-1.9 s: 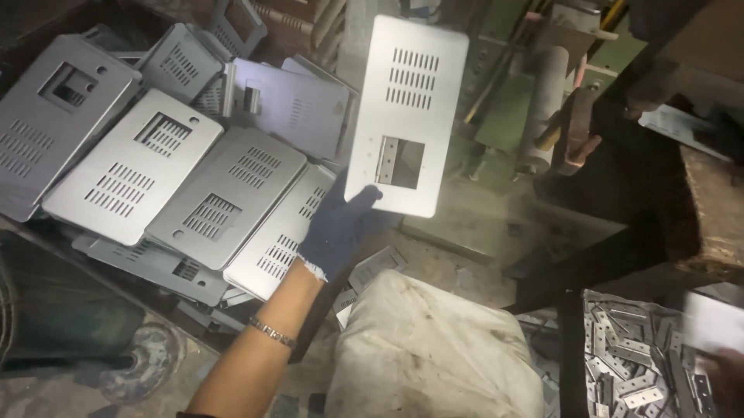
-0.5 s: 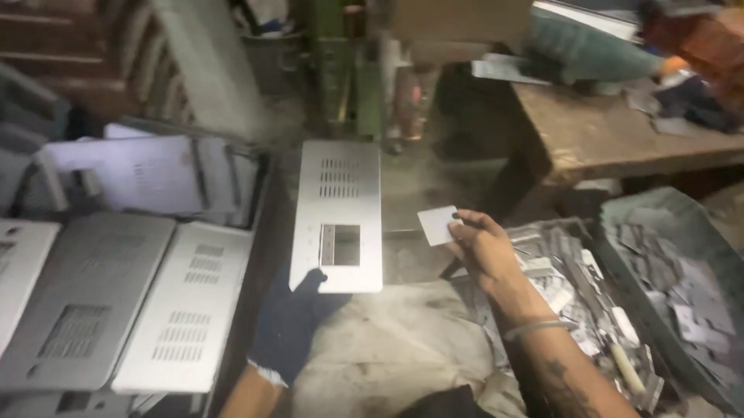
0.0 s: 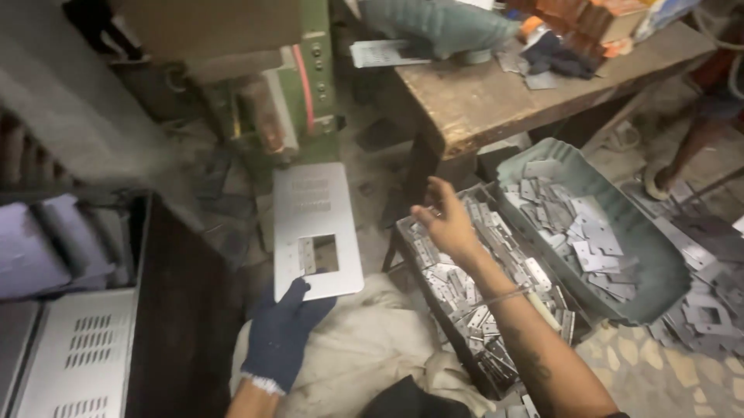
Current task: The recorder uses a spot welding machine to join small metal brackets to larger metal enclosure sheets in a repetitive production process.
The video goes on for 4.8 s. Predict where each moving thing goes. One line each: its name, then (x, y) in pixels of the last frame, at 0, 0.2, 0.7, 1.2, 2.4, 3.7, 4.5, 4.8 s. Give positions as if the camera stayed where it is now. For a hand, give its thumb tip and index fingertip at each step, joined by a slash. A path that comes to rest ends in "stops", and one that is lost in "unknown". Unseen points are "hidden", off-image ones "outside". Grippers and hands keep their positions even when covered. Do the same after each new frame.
vented metal panel with square cutout: (315, 230) (307, 237) (315, 231) (340, 223) (329, 233) (322, 225) (323, 223) (328, 212)
small metal cover plate with holes: hidden hidden (609, 233) (380, 262) (333, 264) (325, 258) (330, 255) (337, 244)
left hand: (298, 287)/(308, 276) (301, 312)/(309, 295) (314, 297)/(307, 283) (316, 278)/(325, 264) (297, 279)/(304, 265) (289, 278)/(295, 261) (291, 274)/(295, 256) (292, 264)/(297, 248)
right hand: (418, 209)/(432, 180) (519, 197)/(534, 179) (605, 245)/(631, 241) (388, 239)/(375, 225) (350, 242)/(345, 229) (345, 235)/(342, 225) (348, 230)/(346, 221) (357, 219)/(355, 209)

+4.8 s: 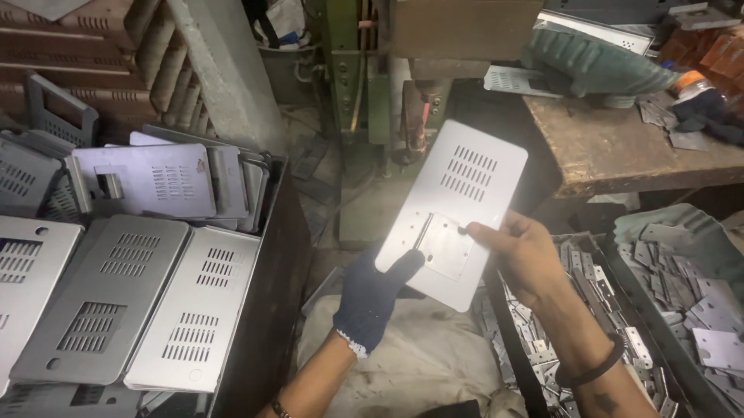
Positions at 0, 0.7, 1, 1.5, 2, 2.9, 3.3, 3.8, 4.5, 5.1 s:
vented metal panel with square cutout: (452, 214) (438, 127) (435, 125) (435, 132) (441, 120) (438, 121) (436, 127) (437, 133) (441, 123) (438, 119)
small metal cover plate with holes: (446, 246) (440, 138) (440, 135) (443, 137) (446, 133) (441, 133) (443, 139) (442, 143) (443, 139) (442, 129)
left hand: (417, 252)/(416, 239) (414, 151)/(406, 148) (417, 145)/(406, 137) (417, 149)/(416, 146) (411, 153)/(403, 133) (405, 150)/(398, 134) (404, 153)/(398, 136) (404, 154)/(399, 135) (403, 162)/(394, 132) (403, 146)/(400, 129)
right hand: (475, 228)/(472, 218) (468, 115)/(465, 117) (464, 113)/(467, 114) (464, 112)/(456, 105) (471, 107)/(472, 108) (467, 109)/(466, 107) (468, 115)/(461, 111) (471, 117)/(460, 115) (473, 111)/(468, 90) (470, 104)/(466, 102)

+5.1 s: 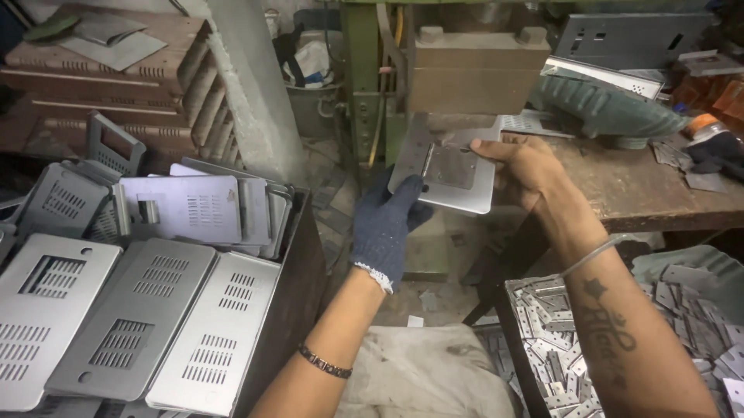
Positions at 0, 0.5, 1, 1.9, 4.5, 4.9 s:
vented metal panel with square cutout and round hole: (135, 320) (135, 320) (135, 320) (135, 320) (294, 209) (332, 211)
left hand: (413, 181)/(411, 166) (416, 180)/(415, 164) (412, 176)/(408, 161) (415, 188)/(411, 159) (306, 238)/(315, 227) (349, 255)/(351, 239)
right hand: (478, 143)/(475, 141) (486, 150)/(474, 144) (476, 139)/(477, 140) (489, 145)/(487, 133) (617, 345)/(613, 325) (601, 339)/(606, 335)

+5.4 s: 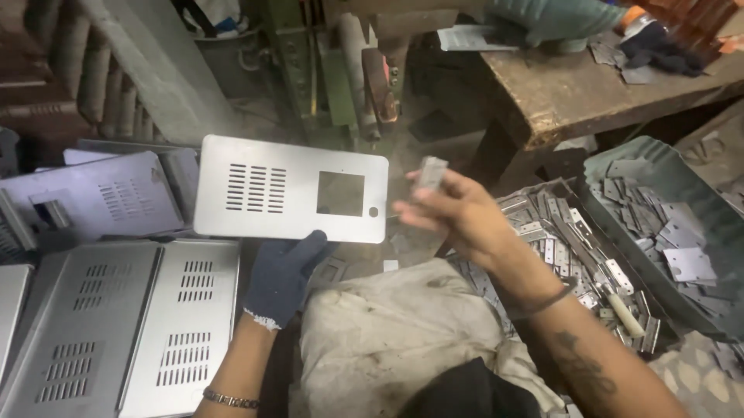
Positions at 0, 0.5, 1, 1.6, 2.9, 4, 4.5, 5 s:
vented metal panel with square cutout and round hole: (292, 190) (310, 191) (312, 192) (320, 193) (304, 192) (332, 77) (333, 86) (338, 85)
small metal hinge bracket: (430, 176) (392, 197) (354, 218) (361, 216) (348, 207) (381, 85) (383, 94) (388, 89)
left hand: (319, 237)/(325, 223) (336, 248)/(340, 236) (334, 249)/(339, 239) (332, 244)/(340, 235) (305, 226)/(304, 204) (334, 103)/(330, 94) (334, 103)/(330, 99) (284, 116)/(287, 103)
right hand: (422, 195)/(411, 178) (379, 224)/(373, 209) (369, 227)/(367, 213) (374, 210)/(371, 204) (381, 224)/(377, 213) (428, 92)/(426, 95) (424, 93)/(423, 92) (435, 91)/(434, 94)

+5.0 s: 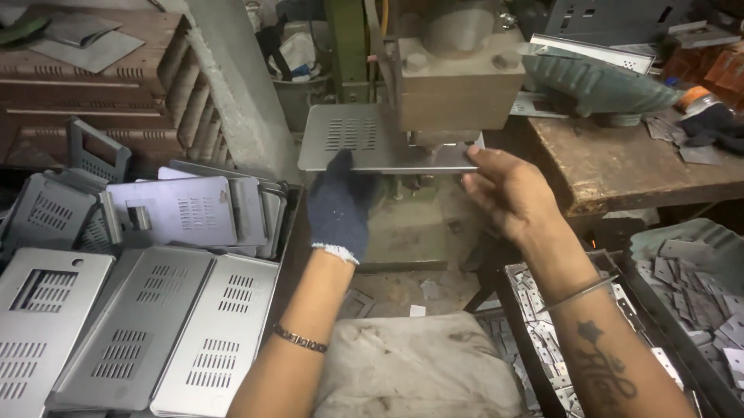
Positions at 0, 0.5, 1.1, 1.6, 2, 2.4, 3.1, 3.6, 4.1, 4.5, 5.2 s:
vented metal panel with square cutout and round hole: (392, 138) (406, 139) (406, 138) (379, 138) (372, 139) (370, 144) (390, 265) (466, 274) (491, 259) (495, 255) (467, 250)
small metal hinge bracket: (435, 144) (447, 143) (431, 142) (418, 142) (409, 143) (394, 200) (369, 302) (412, 303) (448, 272) (458, 270) (440, 268)
left hand: (341, 158)/(345, 148) (359, 156)/(360, 149) (359, 159)/(360, 150) (345, 174)/(334, 154) (338, 174)/(332, 156) (337, 158)/(339, 151) (360, 224)/(377, 223) (413, 286)/(412, 289) (424, 292)/(428, 261) (429, 287)/(437, 259) unknown
right hand: (477, 150)/(477, 151) (494, 151)/(493, 152) (503, 155)/(496, 154) (471, 155)/(469, 156) (464, 156)/(464, 157) (463, 162)/(455, 162) (477, 250)/(445, 241) (515, 231)/(500, 221) (552, 220)/(529, 210) (579, 213)/(539, 208) (698, 335)/outside

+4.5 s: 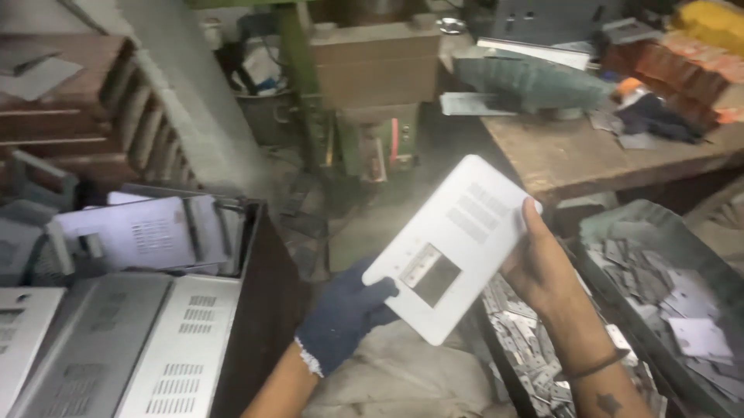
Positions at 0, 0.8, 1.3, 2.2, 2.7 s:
vented metal panel with square cutout and round hole: (453, 248) (430, 247) (418, 246) (382, 239) (387, 242)
small metal hinge bracket: (420, 266) (405, 266) (397, 266) (359, 260) (363, 263)
small metal cover plate with holes: hidden hidden (689, 257) (382, 268) (387, 271)
right hand: (528, 202)/(495, 200) (658, 310)/(716, 311) outside/(680, 226) (390, 272)/(394, 251) (410, 256)/(443, 231)

